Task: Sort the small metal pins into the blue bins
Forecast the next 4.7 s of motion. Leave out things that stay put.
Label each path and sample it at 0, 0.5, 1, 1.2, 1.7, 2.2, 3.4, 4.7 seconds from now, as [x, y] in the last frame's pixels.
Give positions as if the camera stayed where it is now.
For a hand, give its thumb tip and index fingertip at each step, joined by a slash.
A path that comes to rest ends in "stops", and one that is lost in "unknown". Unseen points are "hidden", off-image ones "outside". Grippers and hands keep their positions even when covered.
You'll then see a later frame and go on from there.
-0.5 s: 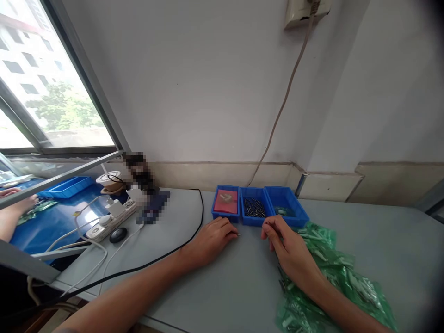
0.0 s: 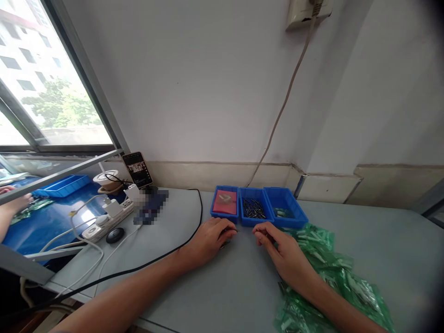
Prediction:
small dark metal pin: [236, 231] [236, 227] [237, 230] [237, 229] [239, 232] [238, 232] [244, 246] [245, 244]
tiny metal pin: [255, 232] [254, 232] [252, 231] [255, 232] [261, 232] [259, 233] [248, 247] [247, 245]
left hand: [234, 231]/[235, 232] [233, 228]/[235, 229] [233, 231]/[235, 231] [233, 231]/[235, 231] [235, 233]/[236, 232] [235, 235]/[234, 233] [241, 249]/[242, 247] [242, 250]/[246, 246]
right hand: [259, 232]/[255, 238] [258, 234]/[255, 239] [258, 236]/[248, 232] [259, 233]/[253, 235] [262, 229]/[268, 239] [261, 228]/[269, 237] [252, 247]/[248, 252] [252, 246]/[248, 254]

